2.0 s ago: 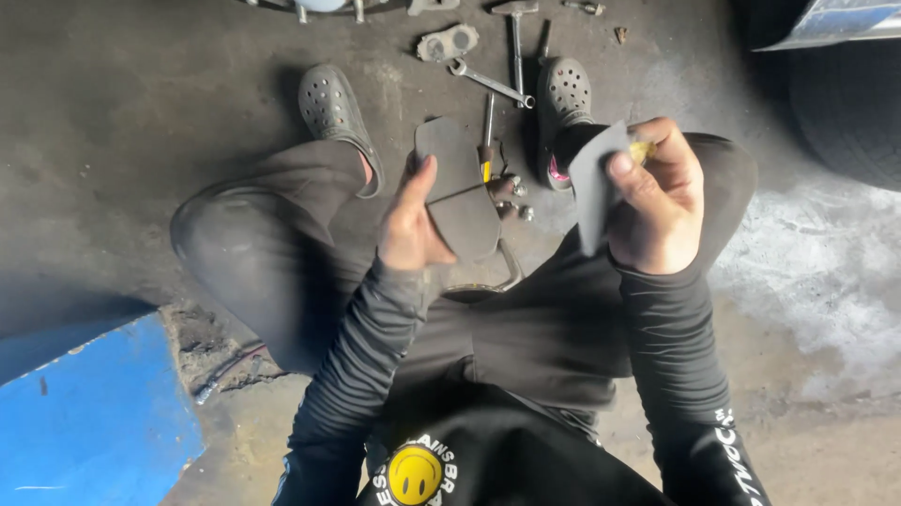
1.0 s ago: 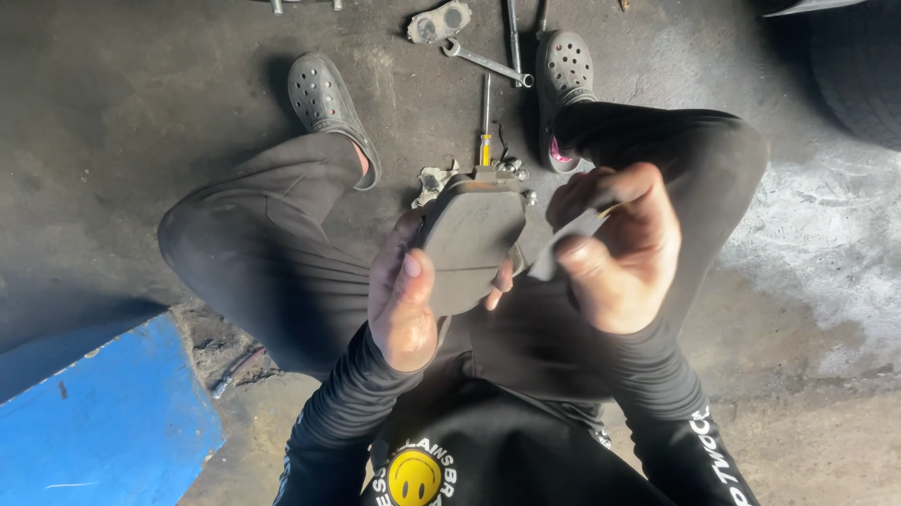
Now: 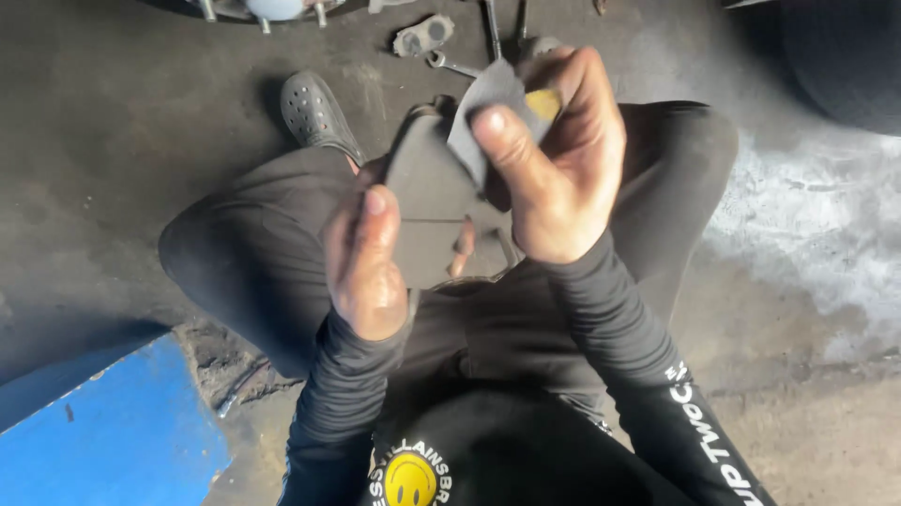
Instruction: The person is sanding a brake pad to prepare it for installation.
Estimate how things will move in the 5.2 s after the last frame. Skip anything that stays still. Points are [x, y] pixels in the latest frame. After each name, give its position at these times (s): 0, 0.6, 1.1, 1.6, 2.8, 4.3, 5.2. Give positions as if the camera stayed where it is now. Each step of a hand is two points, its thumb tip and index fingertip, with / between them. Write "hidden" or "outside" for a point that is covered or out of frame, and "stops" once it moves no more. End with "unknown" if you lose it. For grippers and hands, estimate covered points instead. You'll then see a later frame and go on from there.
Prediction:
gray brake pad: [428, 208] [395, 193] [397, 202] [423, 220] [421, 208] [420, 191] [421, 189]
folded gray sandpaper: [493, 118] [462, 156] [456, 135] [477, 182] [477, 155] [451, 103] [449, 94]
left hand: [370, 189]/[431, 172] [345, 188]/[387, 162] [350, 197]/[377, 161] [365, 212]/[404, 183] [398, 254]/[378, 227] [395, 172]/[417, 142] [405, 198]/[416, 161]
right hand: [478, 136]/[526, 130] [448, 125]/[501, 118] [451, 104]/[504, 75] [479, 151]/[542, 109] [428, 230]/[482, 102] [435, 149]/[413, 88] [444, 145]/[426, 89]

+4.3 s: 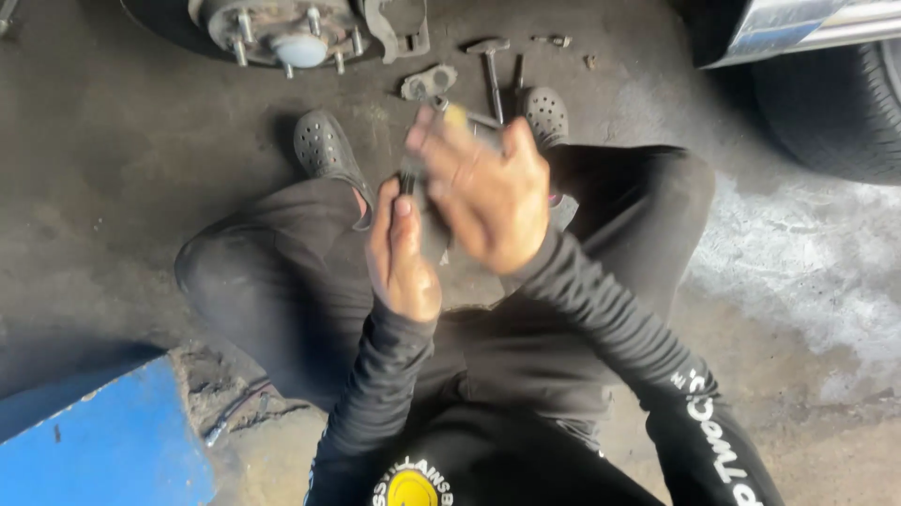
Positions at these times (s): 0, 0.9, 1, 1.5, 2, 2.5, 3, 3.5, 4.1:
gray brake pad: [427, 218] [427, 216] [428, 213] [431, 274] [409, 216] [416, 175] [409, 174] [397, 189] [410, 206]
folded gray sandpaper: [458, 141] [456, 133] [493, 113] [514, 194] [456, 156] [452, 118] [457, 109] [442, 128] [452, 126]
left hand: [404, 200]/[425, 175] [413, 224]/[423, 192] [404, 230]/[416, 195] [373, 302]/[396, 254] [396, 254]/[407, 193] [401, 195]/[410, 159] [388, 193]/[400, 162] [379, 198]/[383, 163] [369, 233]/[360, 197]
right hand: [441, 180]/[425, 128] [451, 176]/[437, 128] [469, 158]/[456, 112] [508, 238]/[500, 178] [444, 212]/[434, 149] [442, 151]/[438, 93] [425, 142]/[416, 94] [424, 142]/[416, 95] [437, 170]/[425, 122]

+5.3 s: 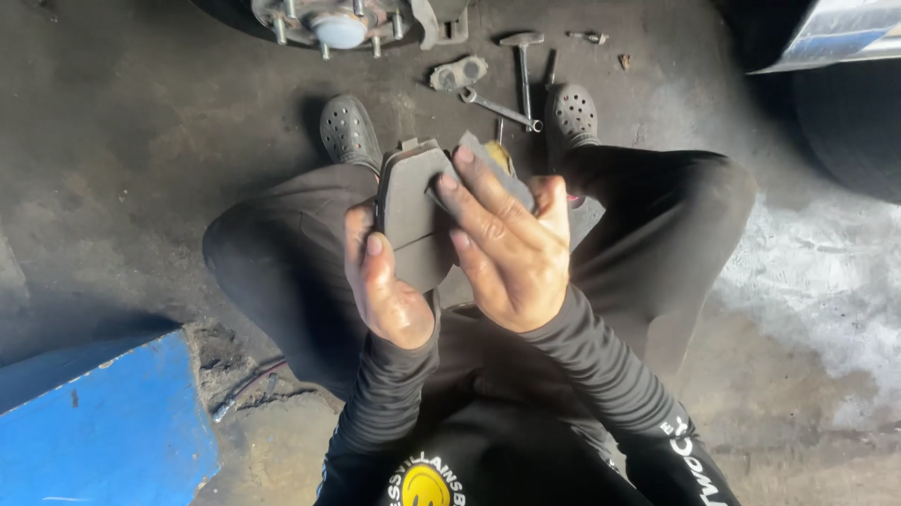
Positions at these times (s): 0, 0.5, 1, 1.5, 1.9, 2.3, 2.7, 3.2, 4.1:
gray brake pad: [417, 222] [435, 239] [436, 227] [429, 216] [450, 222] [452, 220] [423, 208] [442, 187] [437, 199]
folded gray sandpaper: [490, 171] [514, 136] [524, 162] [521, 157] [529, 121] [514, 127] [474, 154] [491, 77] [658, 48]
left hand: [381, 242]/[407, 198] [373, 264]/[391, 222] [393, 237]/[396, 200] [388, 233]/[388, 194] [406, 234]/[419, 192] [413, 220]/[436, 185] [399, 205]/[423, 176] [408, 194]/[429, 167] [387, 189]/[448, 169]
right hand: [466, 226]/[456, 170] [499, 218]/[481, 166] [495, 211]/[483, 157] [494, 207]/[483, 150] [502, 183]/[488, 126] [474, 182]/[462, 126] [458, 193]/[430, 132] [463, 181]/[430, 130] [659, 66]/[655, 38]

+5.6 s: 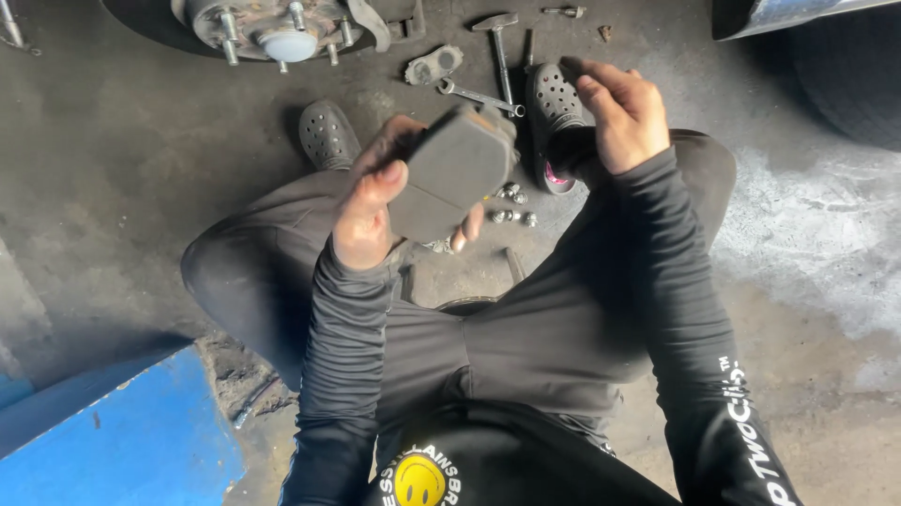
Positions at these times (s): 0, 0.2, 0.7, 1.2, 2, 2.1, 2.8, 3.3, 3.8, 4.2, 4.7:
gray brake pad: [448, 179] [483, 183] [494, 199] [472, 189] [437, 188] [433, 180] [420, 189] [429, 206] [409, 208] [403, 214] [378, 167]
folded gray sandpaper: [574, 70] [570, 73] [573, 72] [579, 118] [526, 127] [528, 103] [500, 76] [490, 113] [597, 91] [578, 145] [538, 190]
left hand: [388, 167]/[424, 156] [428, 174]/[474, 163] [433, 185]/[477, 162] [427, 182]/[473, 157] [396, 193]/[422, 168] [398, 211]/[401, 178] [368, 195]/[388, 167] [403, 198]/[433, 166] [364, 233]/[385, 195] [346, 237]/[416, 186] [328, 201]/[409, 150]
right hand: [590, 80]/[577, 61] [582, 85]/[567, 67] [583, 86]/[568, 66] [543, 180]/[546, 124] [492, 174]/[486, 118] [491, 172]/[484, 113] [468, 161]/[456, 99] [466, 152]/[451, 97] [544, 137]/[535, 89] [545, 207]/[548, 156] [510, 251]/[512, 203]

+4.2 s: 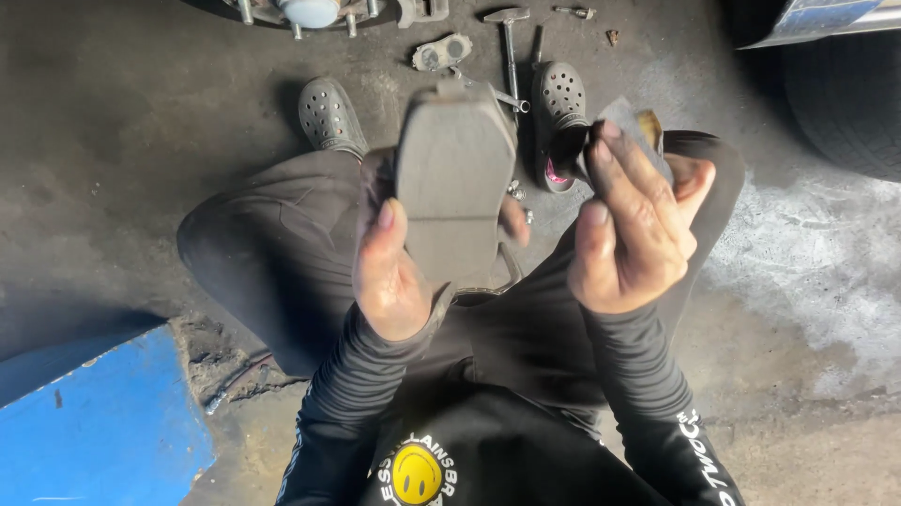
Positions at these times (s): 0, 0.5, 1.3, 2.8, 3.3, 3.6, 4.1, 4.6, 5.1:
gray brake pad: [452, 191] [429, 141] [421, 139] [365, 137] [386, 136] [383, 125] [377, 131] [371, 114] [320, 113]
folded gray sandpaper: [629, 135] [584, 178] [540, 175] [527, 214] [503, 185] [486, 174] [472, 177] [465, 169] [570, 160]
left hand: [397, 210]/[462, 165] [375, 173]/[460, 126] [374, 157]/[434, 96] [331, 189]/[337, 99] [387, 177]/[348, 114] [388, 170]/[360, 98] [381, 167]/[333, 100] [359, 145]/[329, 86] [263, 143]/[316, 50]
right hand: [589, 196]/[595, 144] [550, 238]/[555, 190] [498, 229]/[496, 182] [483, 265]/[480, 230] [469, 240]/[459, 206] [461, 238]/[450, 220] [454, 235]/[435, 203] [450, 225]/[429, 193] [558, 194]/[547, 164]

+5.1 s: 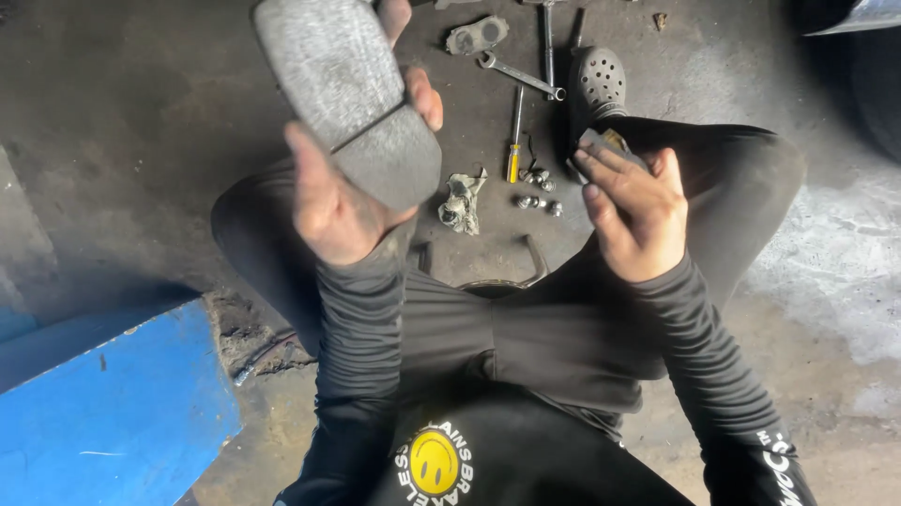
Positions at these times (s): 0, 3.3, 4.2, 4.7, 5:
gray brake pad: [349, 96] hidden [403, 116] stops
folded gray sandpaper: [605, 152] hidden [549, 46] [511, 51] [524, 19]
gray brake pad: [476, 35] hidden [500, 95] [476, 115] [478, 91]
left hand: [291, 124]/[347, 30] [525, 101]/[557, 122] [504, 154]/[523, 83] [425, 82]/[484, 64] [426, 97]/[442, 61]

